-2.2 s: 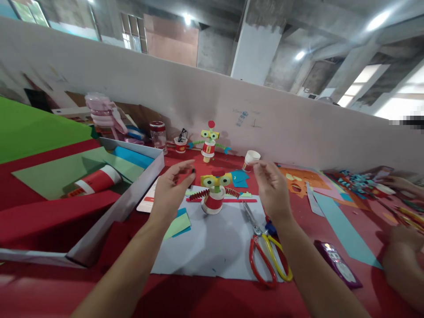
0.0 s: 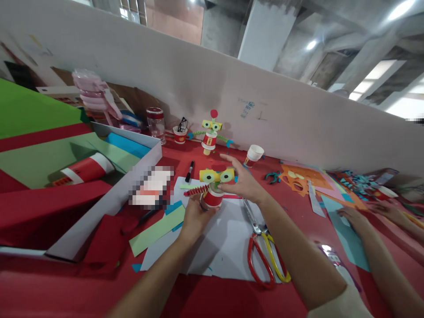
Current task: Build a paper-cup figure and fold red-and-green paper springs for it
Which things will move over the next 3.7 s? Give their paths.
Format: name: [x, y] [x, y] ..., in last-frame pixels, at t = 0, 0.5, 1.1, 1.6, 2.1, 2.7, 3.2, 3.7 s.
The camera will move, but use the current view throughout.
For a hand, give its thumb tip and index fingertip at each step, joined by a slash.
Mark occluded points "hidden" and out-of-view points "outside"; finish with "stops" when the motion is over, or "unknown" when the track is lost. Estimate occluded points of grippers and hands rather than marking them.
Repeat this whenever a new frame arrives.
paper-cup figure with red spring arms: [214, 191] [213, 192] [215, 192] [215, 192] [215, 192] [217, 184] [218, 176] [210, 169]
stack of red-and-white paper cups: [254, 156] [254, 156] [254, 156] [254, 156] [254, 156] [254, 156] [255, 154] [262, 157]
left hand: [219, 206]/[216, 197] [216, 206]/[211, 197] [216, 206]/[211, 194] [216, 207]/[210, 194] [216, 212]/[208, 192] [220, 198]/[210, 186] [219, 192]/[208, 183] [214, 187]/[202, 176]
right hand: [219, 188]/[218, 158] [219, 188]/[219, 162] [219, 186]/[223, 165] [227, 190]/[232, 167] [251, 199]/[249, 201] [242, 218]/[235, 216] [252, 157]/[267, 147] [256, 161]/[273, 149]

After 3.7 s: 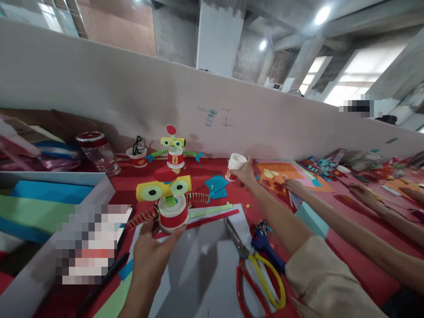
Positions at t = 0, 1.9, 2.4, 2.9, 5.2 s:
paper-cup figure with red spring arms: [171, 208] [169, 210] [165, 208] [172, 209] [189, 184]
stack of red-and-white paper cups: [236, 166] [244, 185] stops
left hand: [183, 224]/[167, 212] [176, 230]/[161, 213] [173, 229]/[160, 213] [177, 230]/[163, 213] [169, 226]/[143, 207]

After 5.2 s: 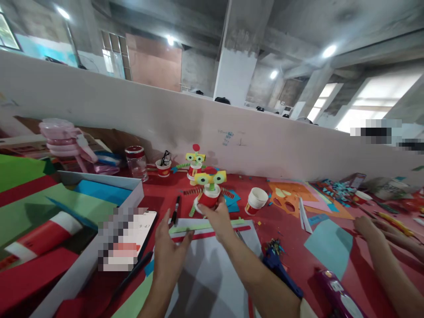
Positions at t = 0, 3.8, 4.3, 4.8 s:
paper-cup figure with red spring arms: [209, 193] [232, 169] stops
right hand: [199, 204]/[208, 194] [189, 171]/[196, 166] [189, 171]/[196, 167] [196, 179]/[202, 174]

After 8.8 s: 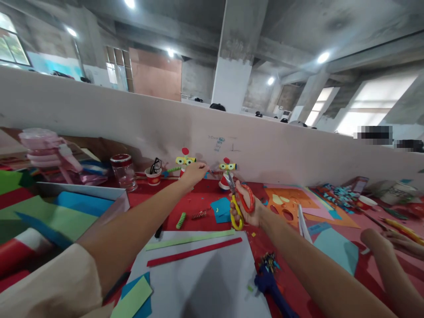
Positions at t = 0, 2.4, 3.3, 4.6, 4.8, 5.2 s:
scissors with red and yellow handles: [238, 200] outside [248, 312] outside outside [243, 309]
long light-green paper strip: [191, 239] [196, 246] [189, 239] stops
left hand: [209, 167]/[211, 173] [193, 247]/[194, 248] [164, 256]/[169, 239] outside outside outside
right hand: [236, 181]/[232, 197] outside outside/[245, 303] [283, 266]/[283, 258] [278, 274]/[279, 260] outside/[244, 314]

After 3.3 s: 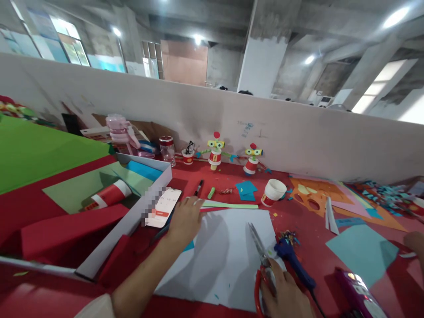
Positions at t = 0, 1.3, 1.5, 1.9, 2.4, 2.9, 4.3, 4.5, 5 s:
scissors with red and yellow handles: [266, 264] [269, 266] [269, 266] [262, 258] [257, 262] stops
long light-green paper strip: [227, 205] [227, 205] [227, 205] [227, 205] [227, 205] [227, 205] [227, 205] [227, 205] [216, 203]
wide light-green paper piece: [169, 243] [169, 243] [169, 243] [178, 238] [182, 240] [177, 235] [158, 250] stops
left hand: [202, 210]/[204, 200] [257, 303]/[262, 293] [255, 306]/[264, 288] [162, 266]/[171, 254] [157, 260]/[158, 261] [162, 259]/[164, 244] [208, 215]/[210, 213] [203, 214]/[207, 211] [195, 212]/[198, 210]
right hand: [265, 274]/[264, 258] [303, 239]/[303, 234] [297, 243]/[299, 234] [277, 280]/[262, 266] [219, 255]/[219, 240] [174, 267]/[177, 243] [228, 199]/[224, 198] [227, 192]/[223, 183] [222, 206]/[220, 203]

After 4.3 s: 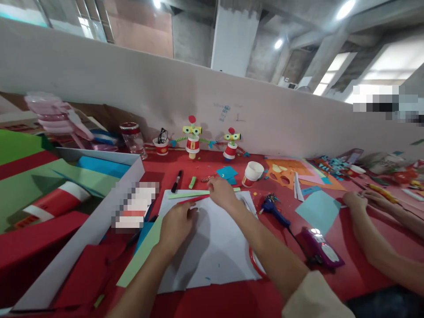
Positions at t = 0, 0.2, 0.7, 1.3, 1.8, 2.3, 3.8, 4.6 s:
long red paper strip: [199, 200] [201, 199] [197, 201] [206, 193] [215, 156] [209, 163] [108, 173] [161, 184]
long light-green paper strip: [197, 193] [197, 193] [200, 195] [243, 164] [241, 192] [221, 212] [234, 227] [246, 166]
left hand: [193, 209]/[194, 205] [187, 208]/[191, 205] [179, 208]/[181, 205] [186, 209]/[189, 208] [205, 211]/[199, 207] [209, 210]/[203, 213] [189, 197]/[182, 197] [208, 203]/[206, 205]
right hand: [212, 189]/[208, 188] [211, 182]/[205, 173] [207, 197]/[204, 194] [238, 167]/[235, 171] [238, 184]/[237, 187] [217, 204]/[217, 197] [230, 239]/[235, 243] [215, 199]/[219, 195]

